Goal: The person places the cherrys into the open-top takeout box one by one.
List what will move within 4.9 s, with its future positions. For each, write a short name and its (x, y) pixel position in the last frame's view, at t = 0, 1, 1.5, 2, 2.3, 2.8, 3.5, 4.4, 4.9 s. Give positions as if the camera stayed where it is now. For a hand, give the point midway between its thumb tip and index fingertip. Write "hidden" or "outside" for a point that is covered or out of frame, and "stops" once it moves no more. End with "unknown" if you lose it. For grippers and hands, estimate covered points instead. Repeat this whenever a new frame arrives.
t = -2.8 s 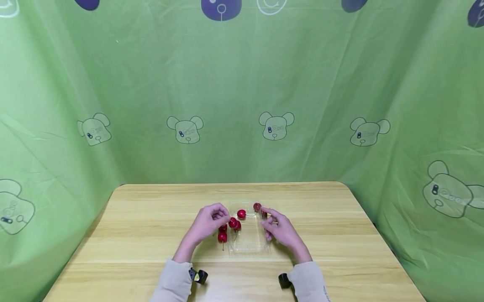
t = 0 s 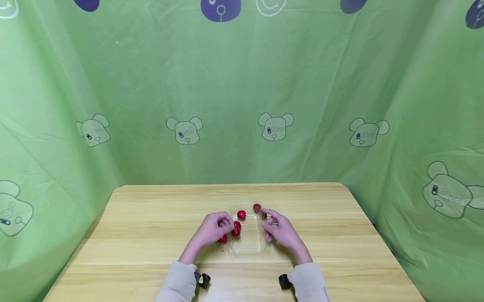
left hand: (246, 226) (245, 228) (245, 228) (239, 221) (229, 216) (225, 224) (227, 232) (224, 230) (225, 229)

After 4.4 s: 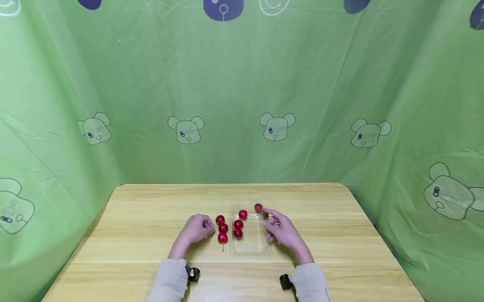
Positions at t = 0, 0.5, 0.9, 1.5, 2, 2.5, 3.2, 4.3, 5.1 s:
red cherry: (220, 220) (220, 220) (221, 218) (222, 215) (225, 215) (228, 215) (232, 217) (235, 222) (237, 225)
left hand: (225, 229) (226, 228) (226, 226) (226, 225) (228, 224) (232, 224) (234, 226) (237, 230) (238, 233)

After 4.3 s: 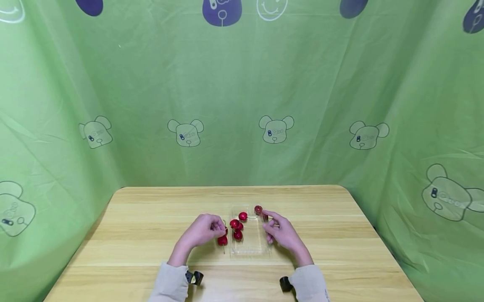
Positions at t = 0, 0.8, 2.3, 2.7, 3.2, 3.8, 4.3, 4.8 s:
red cherry: (234, 224) (236, 227) (238, 235) (238, 237) (237, 240) stops
left hand: (236, 232) (237, 235) (239, 239) (239, 238) (240, 238) (242, 237) stops

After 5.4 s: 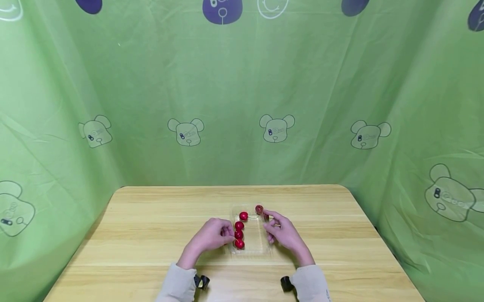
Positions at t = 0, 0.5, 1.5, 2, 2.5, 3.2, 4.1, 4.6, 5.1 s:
left hand: (246, 237) (246, 238) (229, 219) (231, 214) (236, 218) (237, 221) (235, 221) (234, 219) (231, 216)

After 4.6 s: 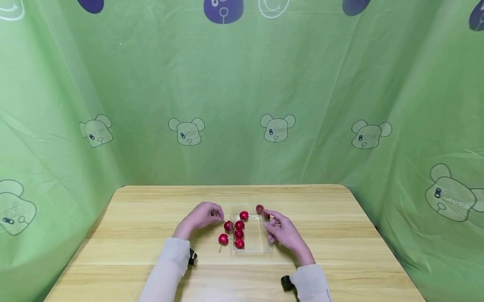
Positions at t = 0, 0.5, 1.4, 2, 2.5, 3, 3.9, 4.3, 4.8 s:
dark red cherry: (228, 226) (226, 223) (226, 218) (232, 218) (236, 220) (239, 223) (243, 227) stops
left hand: (234, 219) (232, 216) (230, 212) (235, 213) (239, 215) (241, 218) (244, 223) stops

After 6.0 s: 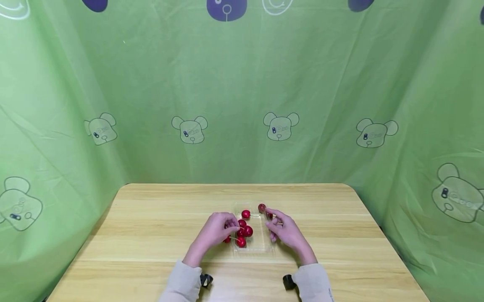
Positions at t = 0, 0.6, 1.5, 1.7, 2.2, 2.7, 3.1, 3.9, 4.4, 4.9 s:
dark red cherry: (248, 231) (248, 232) (248, 234) (248, 235) (248, 237) (249, 238) (250, 239) stops
left hand: (251, 227) (251, 228) (253, 230) (253, 230) (254, 230) (254, 231) (254, 230) (232, 236) (235, 246) (235, 247)

